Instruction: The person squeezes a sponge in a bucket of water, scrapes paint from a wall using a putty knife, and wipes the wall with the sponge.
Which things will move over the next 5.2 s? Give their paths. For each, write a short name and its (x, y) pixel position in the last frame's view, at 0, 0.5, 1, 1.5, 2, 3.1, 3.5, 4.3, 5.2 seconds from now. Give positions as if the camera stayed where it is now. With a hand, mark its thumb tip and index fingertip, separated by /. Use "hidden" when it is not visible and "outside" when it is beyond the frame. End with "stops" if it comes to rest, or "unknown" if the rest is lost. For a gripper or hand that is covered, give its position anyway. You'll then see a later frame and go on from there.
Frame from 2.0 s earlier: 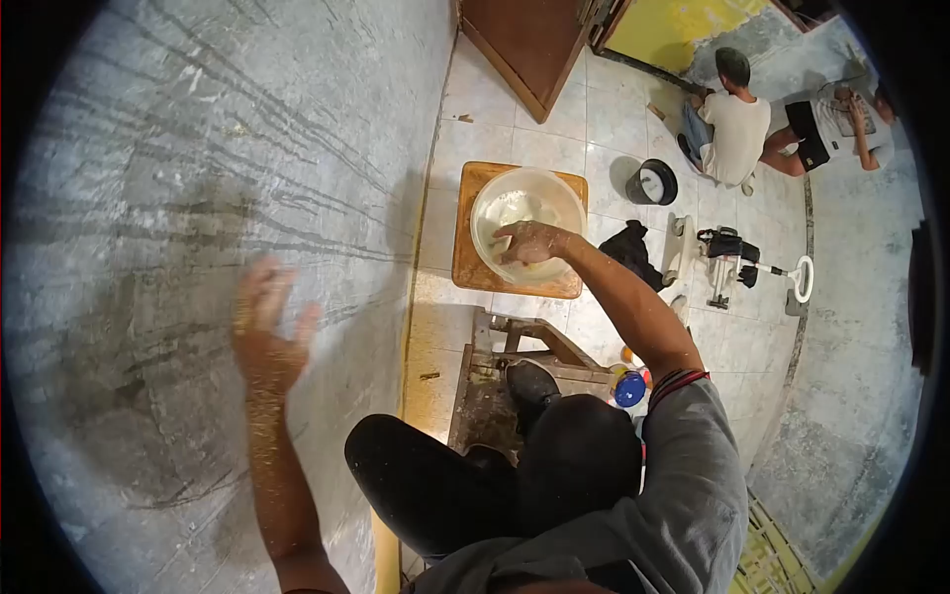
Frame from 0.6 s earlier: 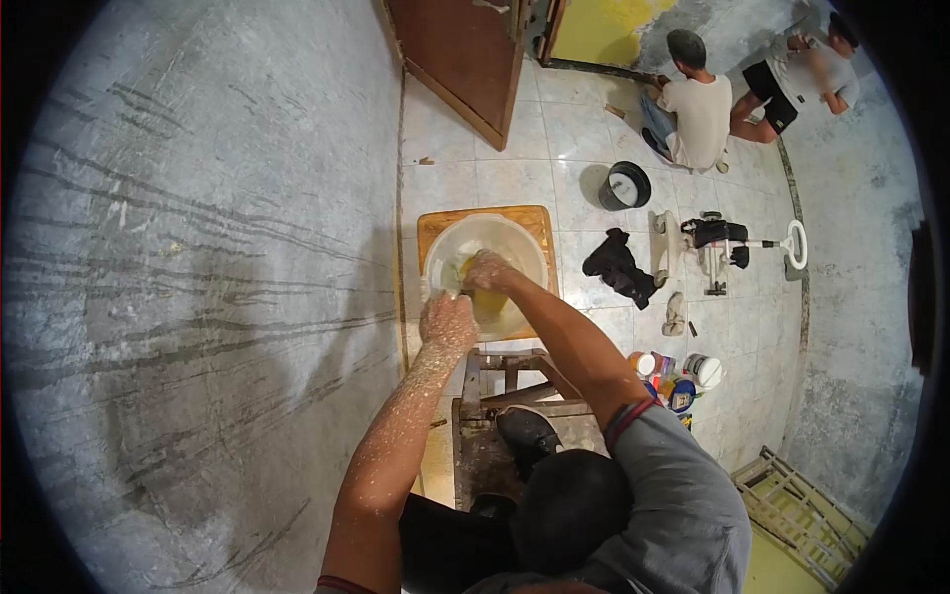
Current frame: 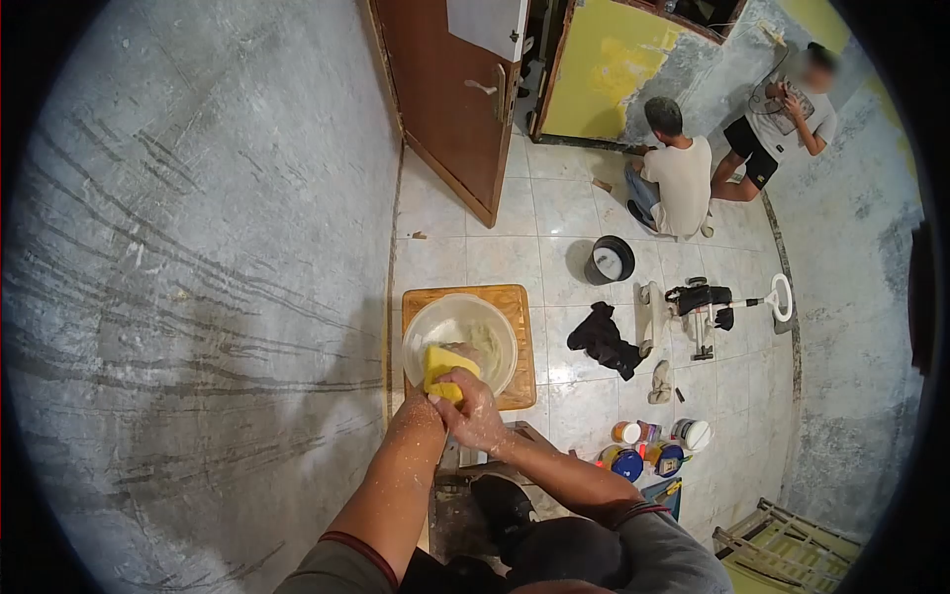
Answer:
yellow sponge: (448, 370) (443, 353) (452, 341) (438, 338) (461, 370) (456, 343) hidden hidden (449, 346)
left hand: (468, 363)/(464, 358) (463, 366)/(459, 362) (453, 368)/(448, 360) (457, 372)/(453, 367) (440, 321)/(447, 329) (452, 352)/(450, 354) (437, 340)/(452, 333) (433, 352)/(436, 358) (457, 378)/(451, 366)
right hand: (433, 397)/(437, 381) (437, 357)/(444, 344) (445, 348)/(455, 341) (432, 337)/(442, 333) (443, 350)/(448, 347) (456, 368)/(461, 358) (436, 344)/(439, 340) (452, 353)/(460, 346) (448, 352)/(449, 340)

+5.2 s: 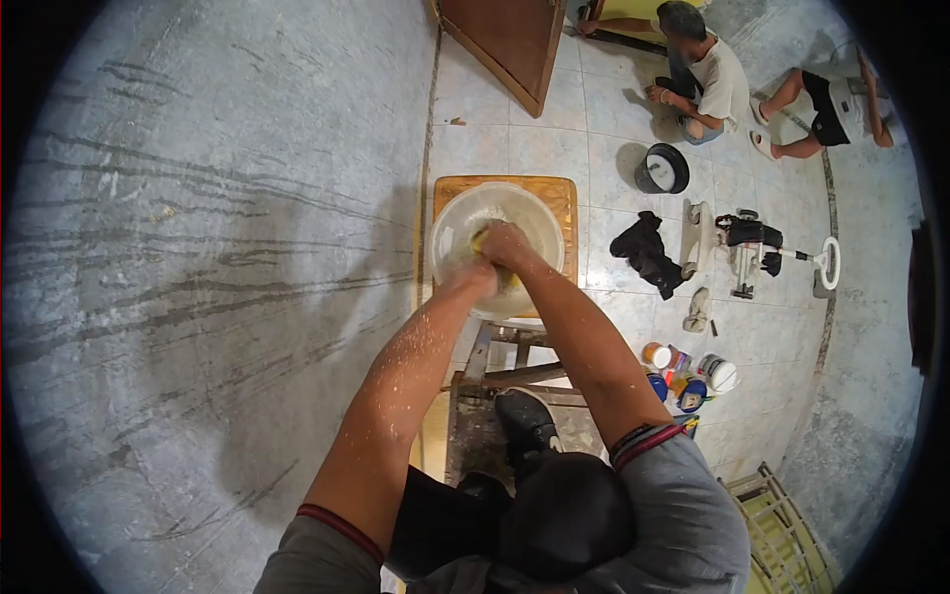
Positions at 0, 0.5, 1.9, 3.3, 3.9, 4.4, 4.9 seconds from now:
yellow sponge: (484, 242) (507, 270) (494, 258) stops
left hand: (491, 280)/(486, 265) (482, 276)/(479, 275) (421, 415)/(410, 377) unknown
right hand: (482, 249)/(485, 236) (480, 238)/(498, 235) (483, 260)/(486, 211) unknown

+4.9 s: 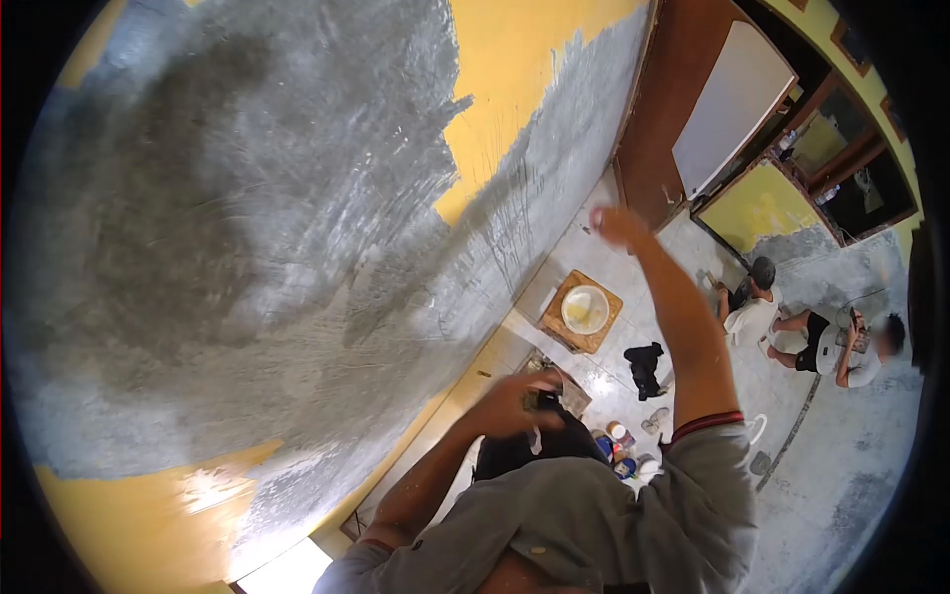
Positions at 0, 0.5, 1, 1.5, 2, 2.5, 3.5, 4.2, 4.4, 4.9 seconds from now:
metal putty knife: hidden hidden hidden hidden hidden hidden (517, 258) (459, 248) stops
left hand: (539, 434)/(544, 392) (363, 378)/(337, 369) (372, 355)/(346, 358) (381, 354)/(358, 360) (387, 355)/(362, 361) (385, 356)/(359, 361) (394, 320)/(367, 325) stops
right hand: (597, 230)/(598, 224) (621, 434)/(624, 433) (573, 323)/(576, 318) (571, 327)/(574, 321) (576, 317)/(581, 306) (577, 313)/(586, 300) (533, 273)/(525, 257) (478, 260)/(473, 251) stops

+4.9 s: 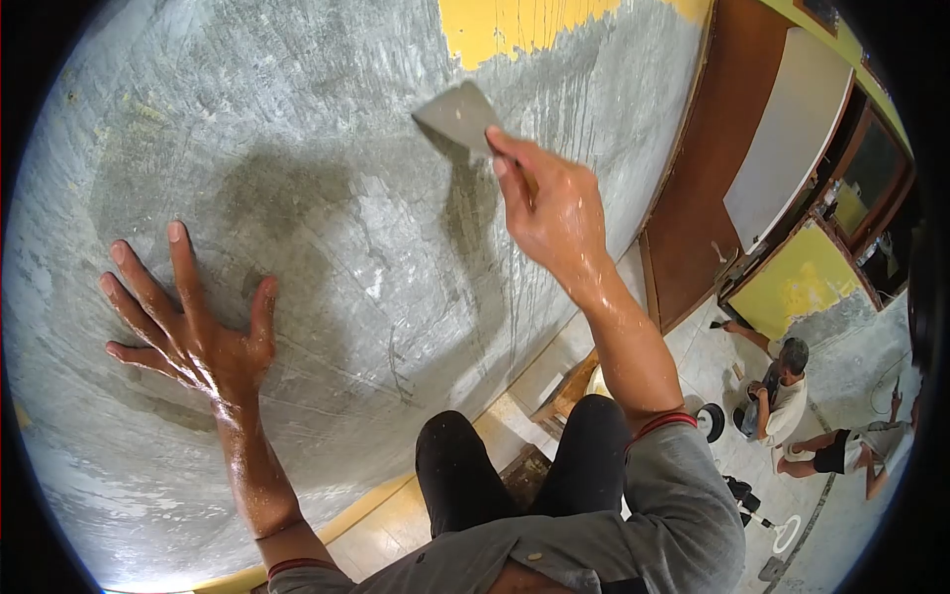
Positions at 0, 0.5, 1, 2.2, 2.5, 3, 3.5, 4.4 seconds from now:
metal putty knife: (466, 122) (467, 99) (457, 101) (458, 87) (453, 71) (458, 80) (445, 43) (444, 35)
right hand: (500, 154)/(496, 133) (509, 141)/(502, 118) (491, 136)/(489, 116) (501, 130)/(496, 112) (500, 115)/(493, 96) (502, 112)/(498, 95) (491, 95)/(487, 81) (495, 87)/(492, 70)

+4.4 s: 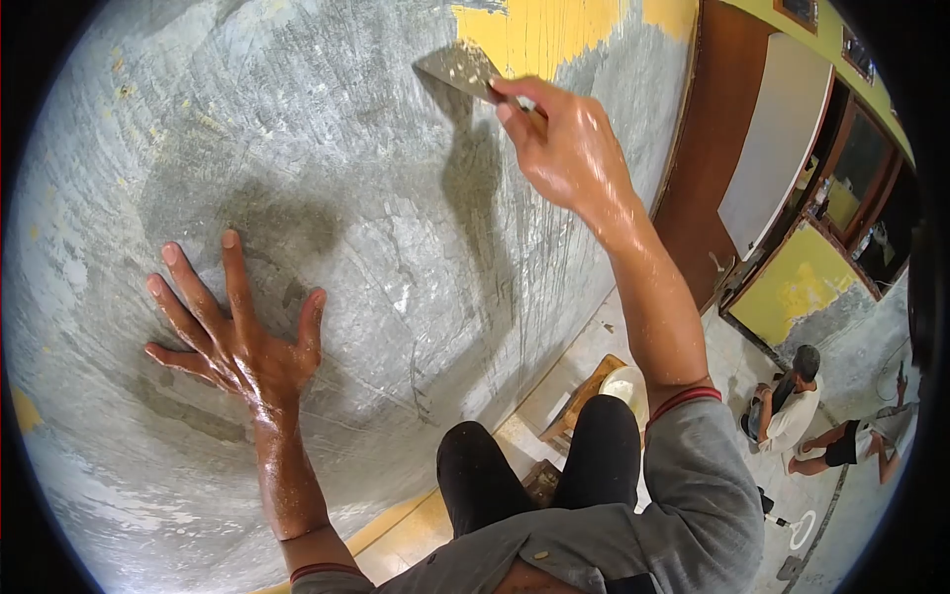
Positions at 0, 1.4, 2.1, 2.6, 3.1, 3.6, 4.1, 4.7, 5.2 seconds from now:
metal putty knife: (469, 74) (473, 84) (526, 1) (495, 183) (488, 103) (488, 143) (489, 89) (481, 114) (485, 121)
right hand: (514, 120)/(509, 105) (512, 115)/(508, 100) (496, 8)/outside (516, 222)/(513, 196) (518, 151)/(512, 127) (519, 168)/(513, 147) (520, 137)/(517, 118) (516, 159)/(510, 139) (519, 149)/(517, 129)

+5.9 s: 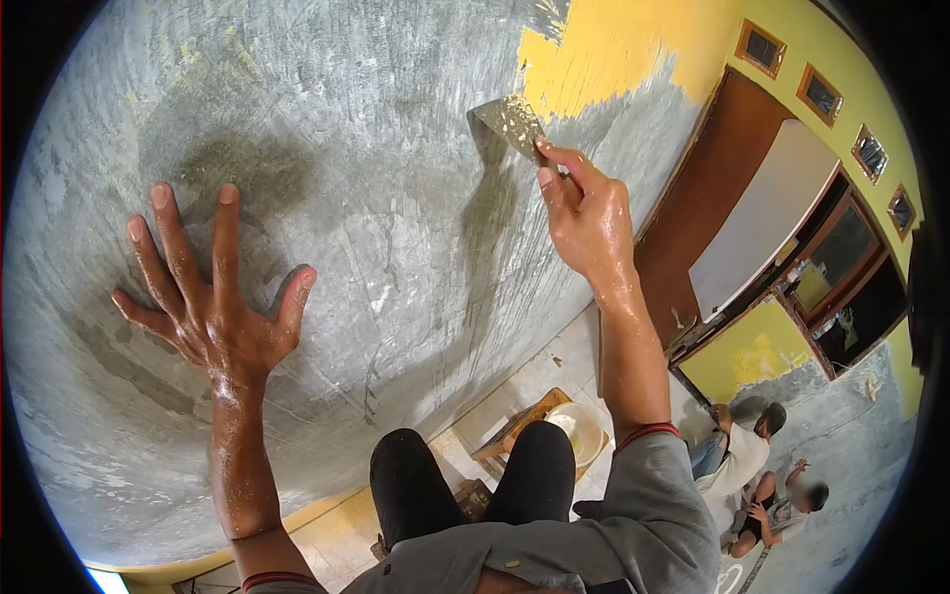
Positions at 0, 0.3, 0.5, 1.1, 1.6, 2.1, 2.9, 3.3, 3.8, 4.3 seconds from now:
metal putty knife: (518, 128) (516, 131) (529, 82) (532, 77) (524, 105) (520, 108) (532, 48) (534, 49) (514, 121) (494, 141)
right hand: (547, 166)/(548, 146) (545, 163)/(548, 142) (552, 138)/(555, 122) (552, 136)/(556, 119) (550, 146)/(549, 130) (551, 149)/(550, 132) (557, 98)/(562, 83) (559, 104)/(558, 89) (543, 160)/(541, 139) (511, 195)/(511, 166)

